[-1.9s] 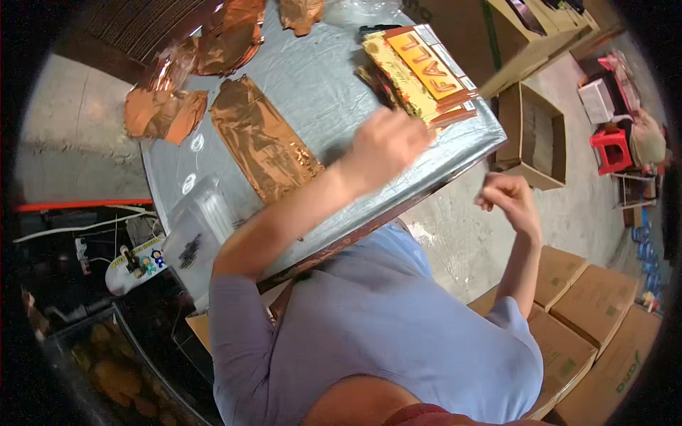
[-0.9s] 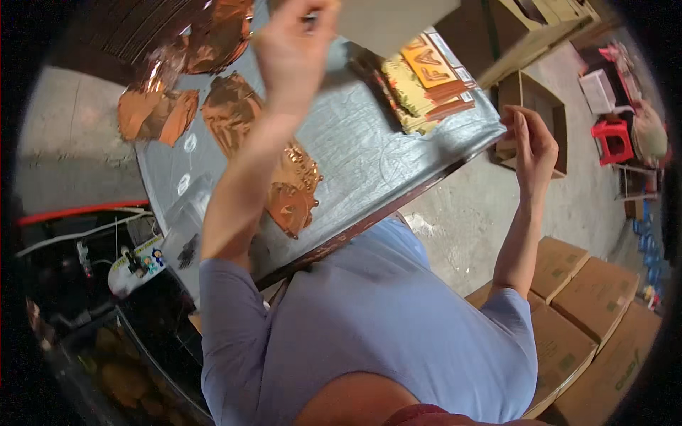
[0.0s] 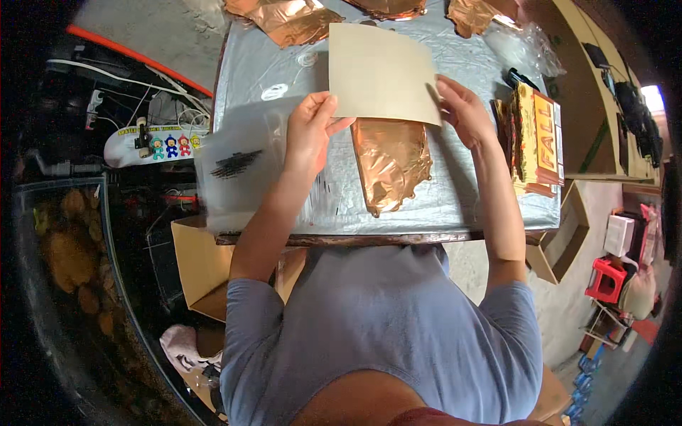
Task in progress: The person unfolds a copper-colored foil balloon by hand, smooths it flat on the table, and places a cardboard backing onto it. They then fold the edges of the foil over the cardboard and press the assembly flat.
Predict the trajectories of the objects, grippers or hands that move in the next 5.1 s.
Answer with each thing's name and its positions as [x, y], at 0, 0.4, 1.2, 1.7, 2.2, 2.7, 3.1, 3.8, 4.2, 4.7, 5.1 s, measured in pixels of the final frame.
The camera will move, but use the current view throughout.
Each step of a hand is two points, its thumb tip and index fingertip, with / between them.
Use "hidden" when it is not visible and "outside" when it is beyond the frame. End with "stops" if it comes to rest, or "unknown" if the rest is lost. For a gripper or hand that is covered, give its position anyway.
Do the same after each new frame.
cardboard backing card with FALL print: [382, 75] [391, 82] [396, 56] [391, 46] [383, 99] [381, 96] [380, 94] [380, 94] [384, 91] stops
cardboard backing card with FALL print: [385, 73] [397, 82] [546, 139] stops
left hand: [333, 97]/[336, 97] [354, 111]/[348, 107] [339, 80]/[336, 75] [341, 66]/[336, 59] [350, 121]/[335, 92] [348, 118]/[334, 90] [348, 115]/[340, 88] [345, 112]/[352, 87] [365, 127]/[380, 120] [365, 129]/[377, 119] [363, 129]/[371, 125]
right hand: [440, 83]/[432, 83] [440, 89]/[437, 81] [582, 157]/[593, 148] [442, 69]/[438, 59] [423, 112]/[432, 93] [420, 107]/[432, 86] [420, 105]/[430, 80] [421, 107]/[428, 82] [421, 107]/[428, 82] [414, 204]/[412, 199] [405, 216]/[398, 207]

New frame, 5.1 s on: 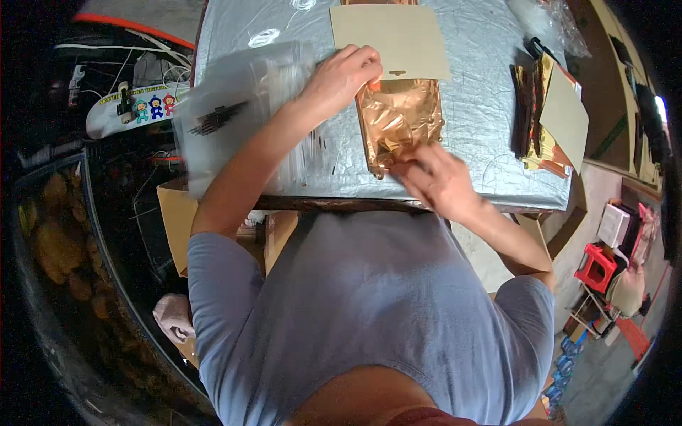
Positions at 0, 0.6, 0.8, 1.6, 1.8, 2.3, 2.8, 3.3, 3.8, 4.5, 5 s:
copper foil balloon: [400, 106] [400, 106] [400, 106] [402, 107] [404, 106] [414, 105] [396, 60] [389, 39] stops
left hand: [363, 79]/[373, 75] [364, 79]/[373, 77] [363, 84]/[371, 80] [360, 137]/[371, 129] [365, 137]/[375, 130] [373, 128]/[388, 119] [367, 56]/[364, 47] [360, 31]/[359, 33] [360, 33]/[359, 35] [361, 27]/[350, 19] [364, 17]/[354, 13]
right hand: [409, 178]/[402, 168] [407, 88]/[396, 75] [408, 88]/[394, 73] [407, 90]/[393, 73] [407, 91]/[393, 75] [411, 85]/[393, 75] [419, 63]/[405, 61] [422, 57]/[403, 53] [417, 68]/[408, 42] [411, 59]/[407, 36] [412, 55]/[407, 34]

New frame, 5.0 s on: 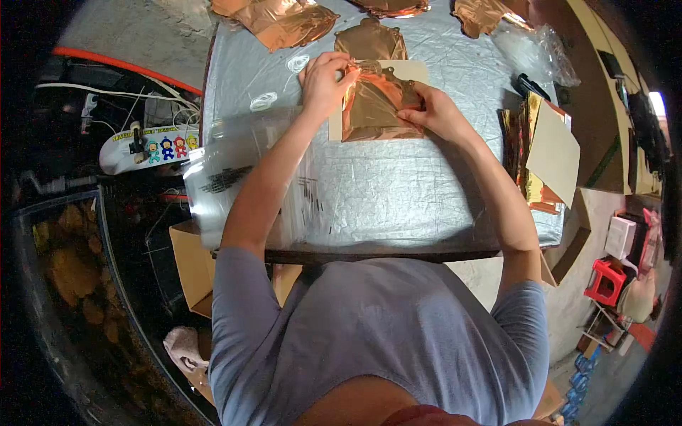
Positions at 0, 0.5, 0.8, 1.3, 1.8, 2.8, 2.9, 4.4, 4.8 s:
left hand: [356, 74]/[347, 69] [356, 71]/[345, 67] [355, 71]/[346, 67] [355, 71]/[346, 66] [354, 75]/[342, 52] [404, 181]/[398, 132] stops
right hand: [403, 111]/[397, 89] [419, 87]/[416, 70] [421, 110]/[425, 81] [414, 125]/[427, 87] [412, 125]/[425, 90] [413, 123]/[426, 89] [413, 123]/[426, 89] [400, 116]/[381, 99] [388, 47]/[385, 46]

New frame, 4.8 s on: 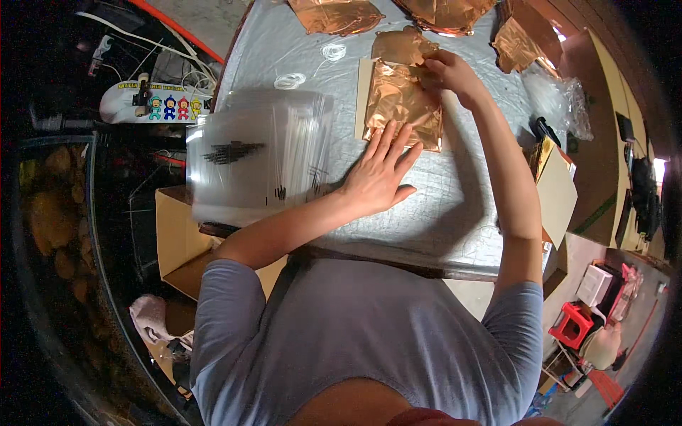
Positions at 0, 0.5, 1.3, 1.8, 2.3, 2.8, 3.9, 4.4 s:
right hand: [427, 60]/[423, 58] [410, 60]/[414, 73] [410, 73]/[400, 59] [409, 73]/[399, 58] [411, 77]/[406, 67] [417, 81]/[410, 66] [424, 68]/[428, 62] [422, 64]/[424, 66]

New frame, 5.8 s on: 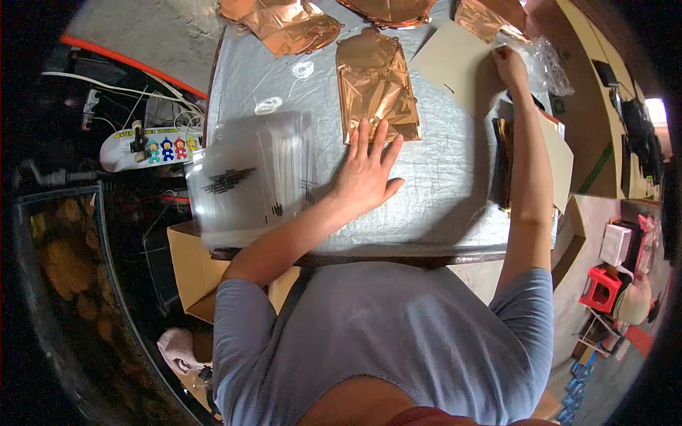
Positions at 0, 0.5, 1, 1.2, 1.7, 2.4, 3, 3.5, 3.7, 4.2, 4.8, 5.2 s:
copper foil balloon: [376, 87] [376, 87] [372, 85] [372, 85] [374, 84] [372, 121] [369, 95] stops
cardboard backing card with FALL print: [460, 66] [461, 81] [461, 81] [461, 81] [461, 81] [461, 81] [461, 81] [454, 62] [441, 135] [373, 169] [371, 160] [373, 160]
left hand: [400, 181]/[399, 136] [398, 176]/[397, 134] [377, 150]/[387, 129] [373, 145]/[383, 127] [371, 139]/[376, 124] [366, 189]/[376, 167] [367, 194]/[374, 174] [366, 198]/[377, 171] [364, 198]/[373, 174] [369, 197]/[376, 178] [322, 215]/[318, 170] [367, 206]/[373, 164]
right hand: [492, 51]/[495, 51] [420, 72]/[414, 66] [415, 142]/[402, 129] [413, 148]/[402, 129] [411, 144]/[404, 131] [403, 187]/[404, 182] [477, 75]/[490, 56] [506, 42]/[502, 36] [455, 88]/[448, 88] [396, 128]/[395, 126] [397, 121]/[396, 115] [394, 122]/[392, 115]

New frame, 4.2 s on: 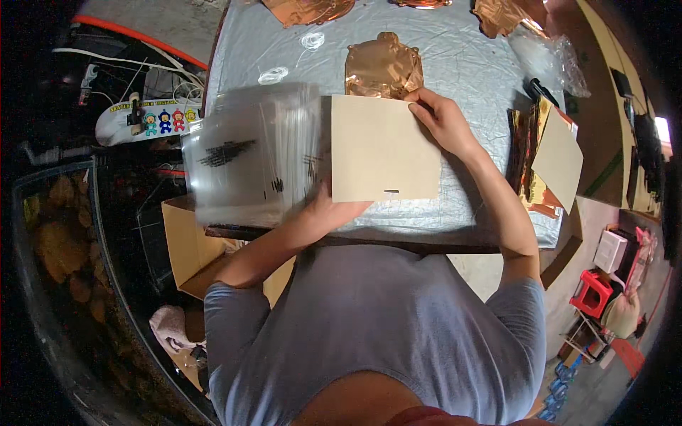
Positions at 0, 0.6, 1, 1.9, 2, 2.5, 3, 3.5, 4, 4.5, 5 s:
copper foil balloon: [384, 75] [384, 75] [384, 75] [384, 75] [384, 75] [386, 68] [378, 91] [383, 116] stops
left hand: [376, 177]/[385, 158] [325, 192]/[325, 144] [374, 186]/[385, 143] [399, 169]/[398, 122] [402, 168]/[402, 122] unknown
right hand: [410, 107]/[409, 105] [412, 100]/[411, 94] [409, 101]/[408, 94] [430, 49]/[431, 42] [425, 41]/[430, 33] [395, 57]/[407, 53] [415, 103]/[413, 93] [412, 154]/[400, 136] [411, 154]/[406, 139] stops

